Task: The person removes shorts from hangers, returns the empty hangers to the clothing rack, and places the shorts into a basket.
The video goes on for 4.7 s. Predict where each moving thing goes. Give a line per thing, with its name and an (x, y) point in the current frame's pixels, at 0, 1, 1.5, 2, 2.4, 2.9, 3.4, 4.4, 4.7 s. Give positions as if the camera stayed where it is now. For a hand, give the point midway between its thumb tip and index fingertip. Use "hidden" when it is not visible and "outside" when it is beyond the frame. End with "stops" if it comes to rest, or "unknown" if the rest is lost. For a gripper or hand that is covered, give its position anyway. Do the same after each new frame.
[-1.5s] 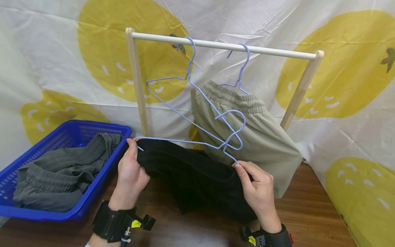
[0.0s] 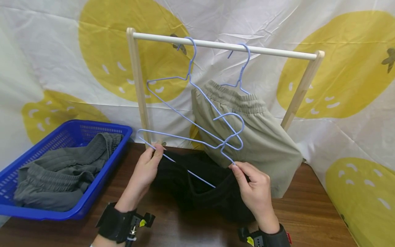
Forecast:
light blue wire hanger: (218, 149) (217, 149) (215, 149) (211, 151) (208, 154) (206, 156) (205, 157) (195, 150) (191, 148)
left hand: (163, 145) (161, 145) (149, 138) (155, 140) (164, 143) (170, 149) (173, 151) (163, 146) (159, 145)
right hand: (226, 164) (225, 163) (224, 164) (222, 165) (220, 166) (219, 167) (218, 167) (225, 161) (227, 161)

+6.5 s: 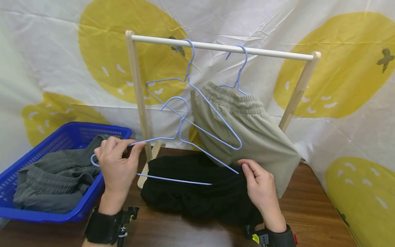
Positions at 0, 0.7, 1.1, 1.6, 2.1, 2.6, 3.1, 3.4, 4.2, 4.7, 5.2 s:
light blue wire hanger: (175, 140) (172, 140) (167, 136) (169, 137) (173, 140) (176, 141) (179, 141) (181, 140) (190, 132) (194, 124) (200, 115)
left hand: (143, 142) (140, 142) (134, 141) (137, 141) (141, 142) (145, 143) (150, 143) (156, 146) (158, 142) (156, 139) (155, 138)
right hand: (235, 159) (239, 160) (241, 161) (236, 166) (235, 164) (231, 164) (236, 164) (240, 164) (247, 161) (251, 159) (254, 158)

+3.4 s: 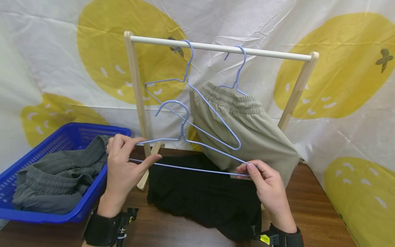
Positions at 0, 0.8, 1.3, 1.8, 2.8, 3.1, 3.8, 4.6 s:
light blue wire hanger: (180, 141) (189, 132) (193, 125) (199, 116) (206, 103) (206, 102) (199, 96) (190, 85)
left hand: (154, 147) (157, 143) (155, 139) (153, 138) (157, 137) (160, 138) (163, 140) (166, 142)
right hand: (239, 164) (246, 161) (249, 160) (253, 158) (260, 156) (258, 156) (247, 153) (237, 137)

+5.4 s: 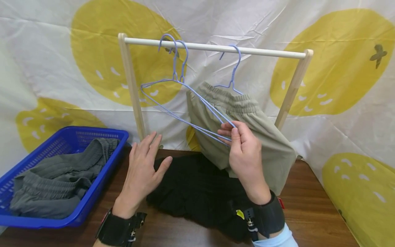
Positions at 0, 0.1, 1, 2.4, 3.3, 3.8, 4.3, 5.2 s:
left hand: (166, 144) (166, 144) (166, 145) (168, 146) (171, 148) (175, 149) (180, 152) (190, 162)
right hand: (223, 126) (222, 126) (223, 124) (217, 131) (211, 161) (214, 165) (217, 165) (218, 164)

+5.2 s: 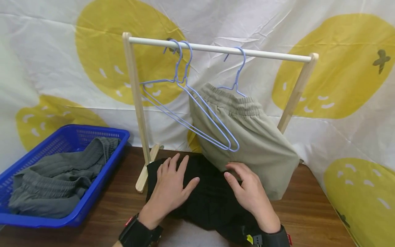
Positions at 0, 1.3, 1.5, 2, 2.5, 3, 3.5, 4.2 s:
left hand: (191, 163) (204, 184) (202, 188) (201, 194) (199, 195) (194, 195) (188, 188) (186, 182)
right hand: (220, 166) (219, 166) (216, 167) (212, 169) stops

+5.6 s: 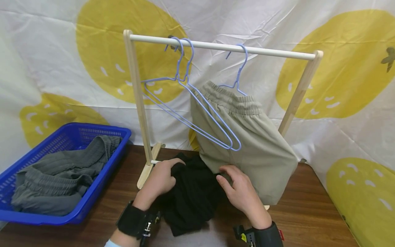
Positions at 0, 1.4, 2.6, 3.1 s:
black shorts: (189, 192) (180, 178) (159, 166) (140, 162)
left hand: (176, 167) (163, 153) (137, 135) (115, 131)

